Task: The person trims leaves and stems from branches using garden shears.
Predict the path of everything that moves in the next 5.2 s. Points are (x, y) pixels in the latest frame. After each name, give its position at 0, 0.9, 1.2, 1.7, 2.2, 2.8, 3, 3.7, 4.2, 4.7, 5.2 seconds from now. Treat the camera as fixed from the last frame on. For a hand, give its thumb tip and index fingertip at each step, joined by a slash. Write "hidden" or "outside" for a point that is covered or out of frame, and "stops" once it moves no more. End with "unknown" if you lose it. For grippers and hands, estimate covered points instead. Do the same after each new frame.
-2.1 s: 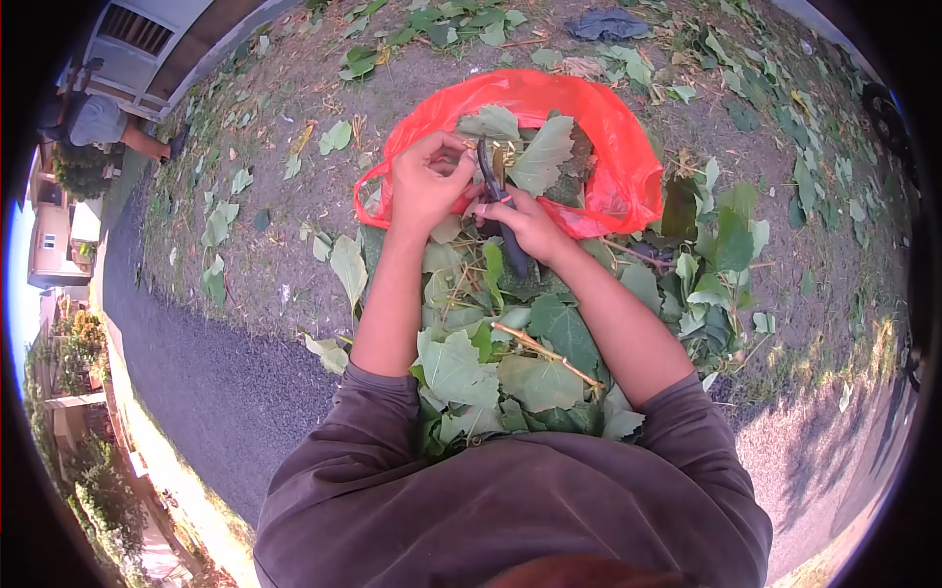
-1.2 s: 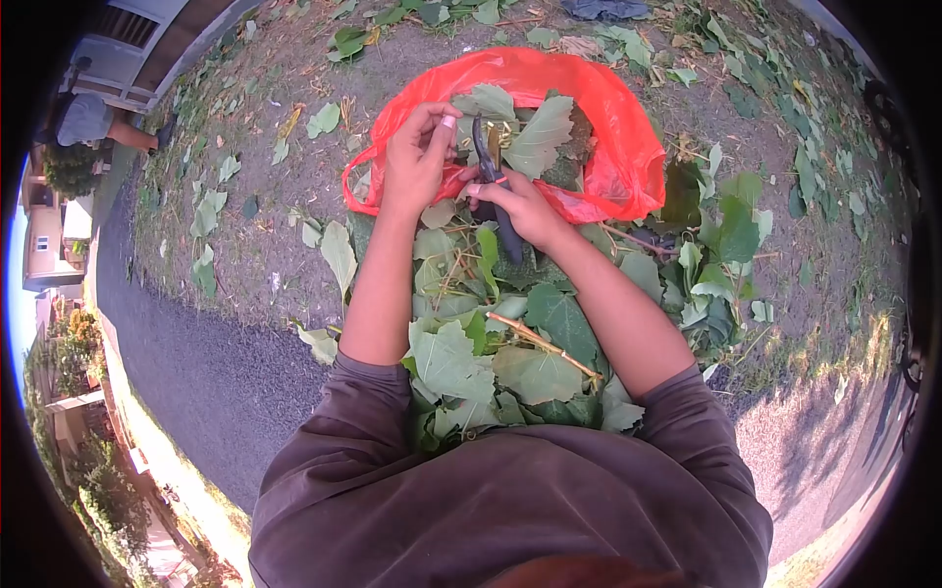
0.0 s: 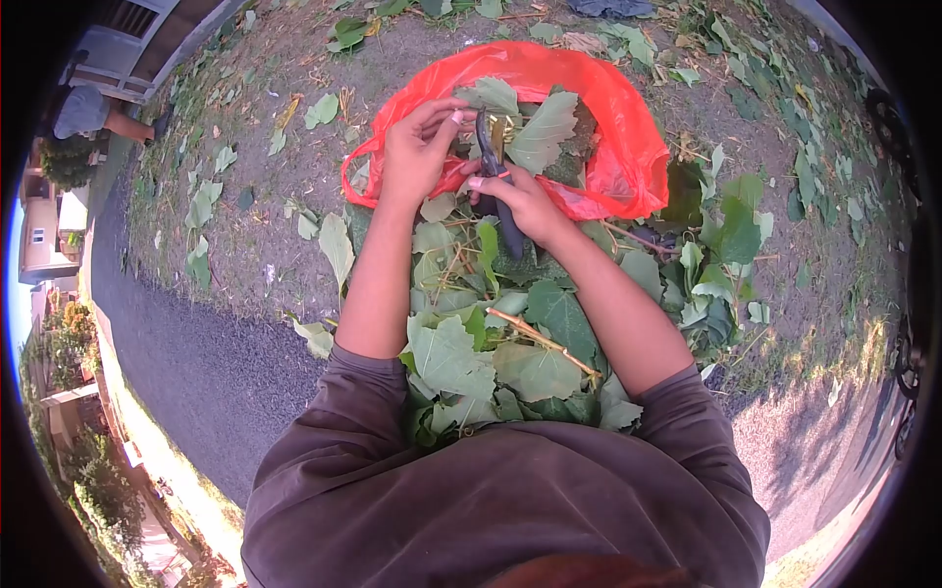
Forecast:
black garden shears with yellow blade: (496, 179) (486, 182) (489, 185) (482, 191) (476, 197) (473, 195) (473, 195) (473, 196) (471, 194) (474, 202) (474, 202)
left hand: (459, 117)/(463, 104) (460, 124)/(454, 97) (467, 144)/(468, 104) (455, 155)/(481, 97) (441, 168)/(481, 117) (443, 172)/(472, 125) (441, 175)/(471, 127) (433, 175)/(462, 129) (430, 174)/(460, 132) (441, 180)/(464, 144) (440, 185)/(461, 155)
right hand: (474, 181)/(467, 175) (471, 195)/(457, 188) (472, 196)/(457, 191) (470, 205)/(453, 193) (463, 218)/(446, 199) (461, 214)/(443, 195) (460, 216)/(444, 196) (459, 219)/(449, 199) (459, 217)/(453, 203) (463, 225)/(451, 205) (468, 222)/(453, 204)

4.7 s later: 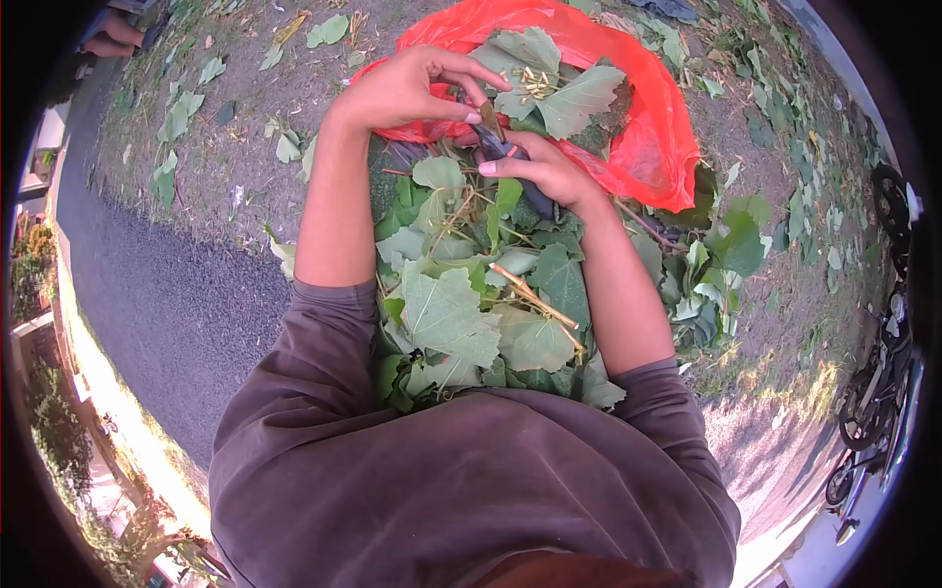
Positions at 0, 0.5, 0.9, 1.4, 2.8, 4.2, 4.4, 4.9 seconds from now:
left hand: (471, 117)/(505, 86) (468, 122)/(498, 96) (471, 121)/(495, 98) (471, 117)/(502, 79) (476, 101)/(486, 84) (472, 104)/(495, 73) stops
right hand: (483, 170)/(467, 147) (486, 168)/(466, 147) (482, 169)/(467, 151) (482, 166)/(469, 152) (485, 158)/(469, 147) stops

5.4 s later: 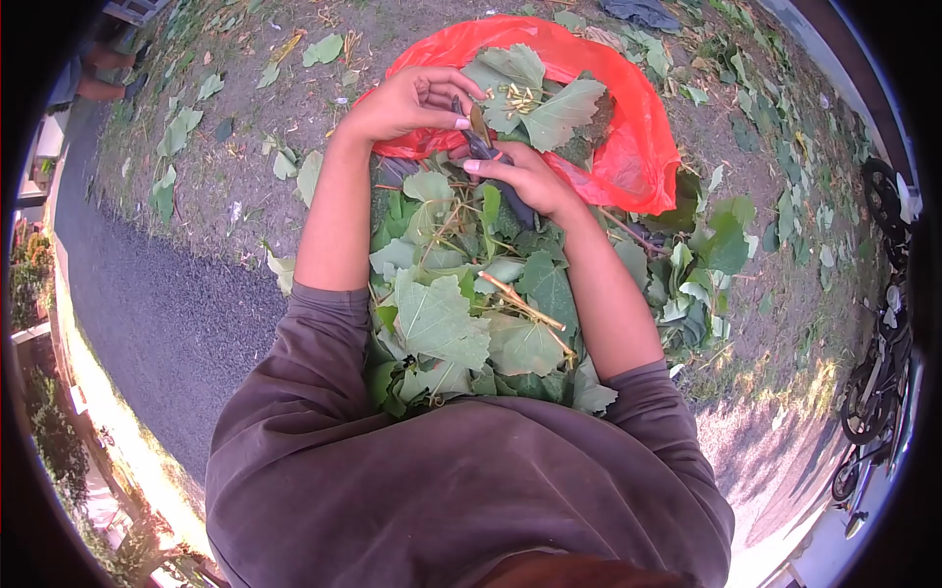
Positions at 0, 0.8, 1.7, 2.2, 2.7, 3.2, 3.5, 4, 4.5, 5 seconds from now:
black garden shears with yellow blade: (487, 153) (483, 153) (486, 150) (493, 148) (581, 96) (645, 204) (773, 132) (747, 232) (703, 382) (777, 369)
red plastic bag: (524, 109) (524, 109) (524, 109) (524, 109) (524, 109) (534, 120) (555, 88) (561, 104) (597, 109) (597, 109)
left hand: (462, 127)/(481, 98) (456, 126)/(478, 95) (460, 122)/(472, 105) (454, 75)/(460, 68) (452, 134)/(460, 106) (392, 82)/(397, 67) (409, 40)/(417, 18) (469, 154)/(476, 122) (600, 231)/(621, 213) (620, 243)/(633, 240)
right hand: (467, 167)/(460, 164) (461, 170)/(460, 165) (467, 162)/(463, 163) (472, 157)/(470, 151) (580, 77)/(547, 67) (622, 197)/(625, 203) (749, 99)/(744, 110) (733, 239)/(711, 187) (723, 395)/(675, 331) (800, 394)/(758, 302)

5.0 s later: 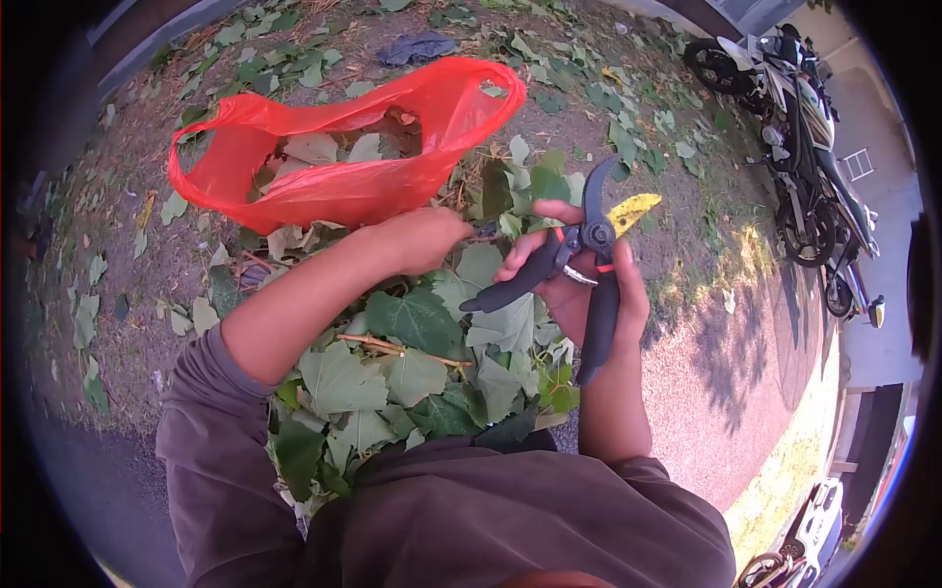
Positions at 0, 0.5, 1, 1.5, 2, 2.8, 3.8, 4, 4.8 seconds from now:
black garden shears with yellow blade: (593, 238) (666, 274) (489, 331) (506, 349) (520, 343) (514, 327) (502, 348) (520, 283) (357, 230)
leafy branch with thick green stem: hidden (494, 231) (295, 254) (282, 282) (208, 203) hidden (335, 97) (371, 105) (307, 80)
leafy branch with thin brown stem: (523, 220) (475, 214) (343, 240) (328, 297) (372, 297) (372, 297) (437, 353) (477, 305) (454, 303)
left hand: (445, 246)/(458, 239) (361, 252)/(381, 224) (143, 287)/(153, 249) (115, 290)/(126, 230) (70, 257)/(77, 208) unknown
right hand: (632, 239)/(537, 203) (702, 281)/(642, 239) (491, 346)/(455, 328) (521, 373)/(469, 367) (521, 356)/(497, 355) (516, 339)/(498, 337) (484, 357)/(501, 332) (504, 300)/(523, 279) (365, 245)/(326, 239)

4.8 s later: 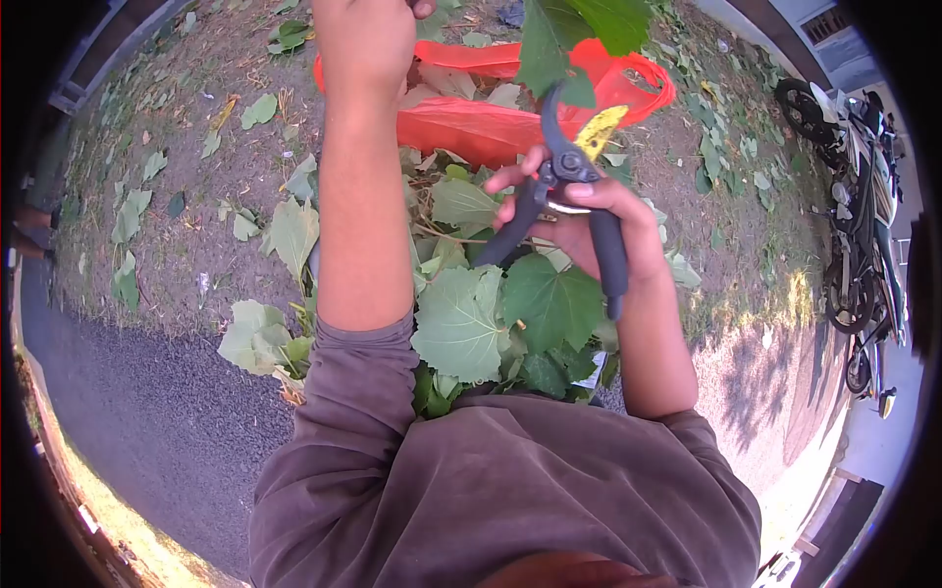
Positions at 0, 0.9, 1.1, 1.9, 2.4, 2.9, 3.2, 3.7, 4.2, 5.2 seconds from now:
black garden shears with yellow blade: (568, 169) (571, 185) (511, 191) (460, 108) (474, 113) (470, 112) (476, 129) (472, 125) (474, 150) (477, 142)
leafy branch with thick green stem: (545, 18) outside outside outside outside (538, 10) (509, 23) (495, 30) (532, 59) (500, 26)
left hand: outside (407, 6)/outside (423, 15)/(431, 3) (394, 50)/(410, 36) (433, 72)/(444, 62) (447, 73)/(454, 60) (462, 87)/(458, 67) (456, 96)/(454, 75) (467, 115)/(462, 104) (466, 87)/(467, 68)
right hand: (578, 185)/(526, 167) (579, 203)/(531, 182) (505, 203)/(473, 194) (437, 89)/(438, 112) (468, 96)/(452, 107) (464, 88)/(442, 105) (479, 110)/(452, 126) (475, 101)/(449, 101) (475, 135)/(460, 137) (477, 124)/(457, 132)

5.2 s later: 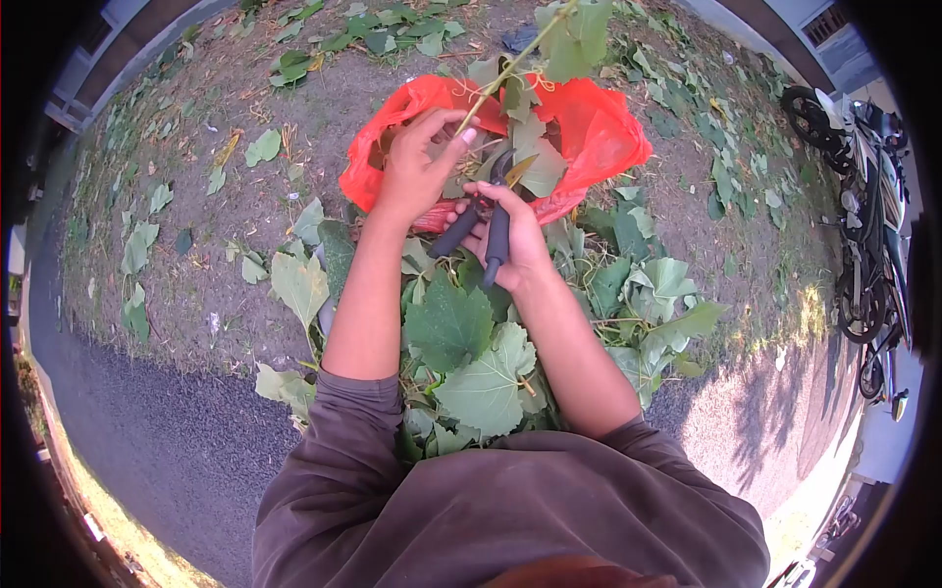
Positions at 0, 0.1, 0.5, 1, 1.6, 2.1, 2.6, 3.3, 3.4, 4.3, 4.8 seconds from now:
black garden shears with yellow blade: (487, 201) (498, 186) (547, 192) (495, 182) (485, 200) (506, 201) (497, 179) (499, 191) stops
leafy branch with thick green stem: (508, 71) (471, 47) (351, 40) (341, 25) (430, 37) (292, 134) (361, 166) (391, 149) stops
left hand: (473, 142)/(474, 120) (456, 126)/(456, 111) (383, 102)/(384, 100) (371, 102)/(380, 98) (429, 117)/(437, 96) (427, 114)/(425, 97) (453, 132)/(454, 121) (460, 138)/(460, 126) (460, 137)/(460, 125) (459, 150)/(462, 137) (456, 142)/(460, 129)
right hand: (487, 183)/(466, 189) (500, 168)/(475, 177) (562, 165)/(542, 173) (500, 158)/(477, 180) (501, 182)/(458, 196) (509, 205)/(469, 210) (505, 175)/(447, 192) (505, 191)/(454, 214) (507, 190)/(455, 214) (512, 185)/(471, 210) (495, 190)/(481, 217)

